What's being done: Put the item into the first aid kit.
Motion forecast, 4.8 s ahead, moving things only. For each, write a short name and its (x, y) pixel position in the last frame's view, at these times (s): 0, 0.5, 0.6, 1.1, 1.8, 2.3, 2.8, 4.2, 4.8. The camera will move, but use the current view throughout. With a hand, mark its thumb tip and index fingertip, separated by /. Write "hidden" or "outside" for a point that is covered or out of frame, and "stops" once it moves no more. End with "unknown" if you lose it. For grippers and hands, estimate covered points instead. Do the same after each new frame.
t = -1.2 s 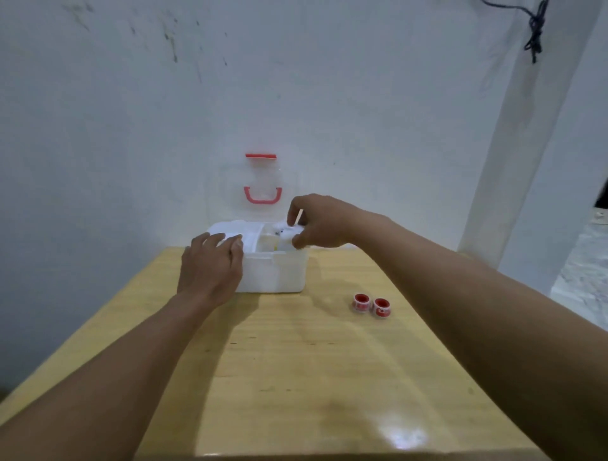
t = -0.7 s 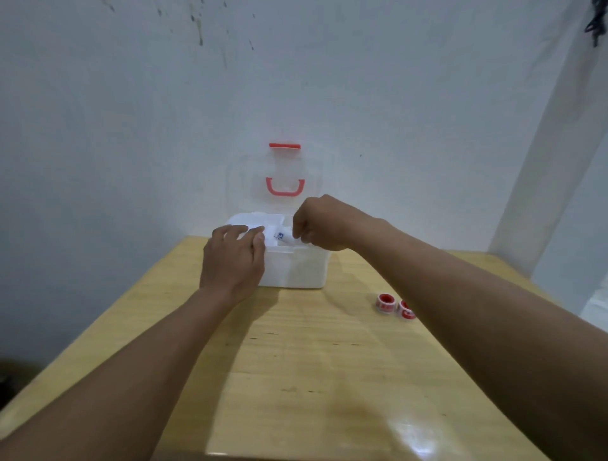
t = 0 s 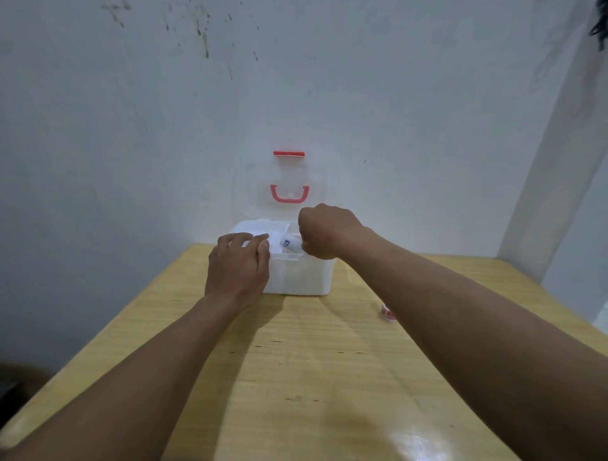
pair of red and white tape rolls: (388, 313) (388, 313) (388, 313) (388, 313) (388, 313) (388, 313) (388, 313) (387, 296) (288, 213)
left hand: (260, 242)/(264, 236) (260, 242)/(264, 238) (260, 242)/(264, 238) (259, 242)/(264, 238) (259, 242)/(264, 239) (259, 243)/(264, 240) (261, 244)/(260, 234) (261, 243)/(258, 230) (239, 239)/(230, 229)
right hand: (311, 235)/(314, 234) (292, 243)/(306, 237) (289, 238)/(304, 234) (297, 239)/(296, 233) (325, 239)/(327, 243) (317, 245)/(317, 259) (382, 267)/(369, 252) (370, 290)/(384, 291) (277, 213)/(295, 212)

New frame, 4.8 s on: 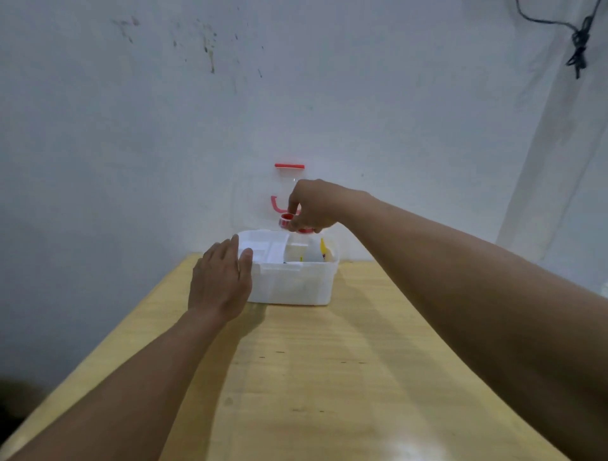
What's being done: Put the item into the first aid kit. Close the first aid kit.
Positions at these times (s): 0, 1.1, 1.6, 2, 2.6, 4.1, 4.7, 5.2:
pair of red and white tape rolls: (295, 224) (254, 241) stops
left hand: (245, 249)/(234, 238) (247, 251)/(232, 233) (249, 251)/(234, 235) (249, 249)/(242, 234) (270, 182)/(256, 160) (268, 257)/(261, 228) (273, 276)/(258, 229) (273, 281)/(251, 227)
right hand: (282, 224)/(298, 223) (251, 243)/(254, 227) (259, 234)/(263, 233) (268, 222)/(269, 226) (317, 174)/(325, 158) (291, 249)/(312, 231) (296, 276)/(318, 230) (321, 282)/(337, 229)

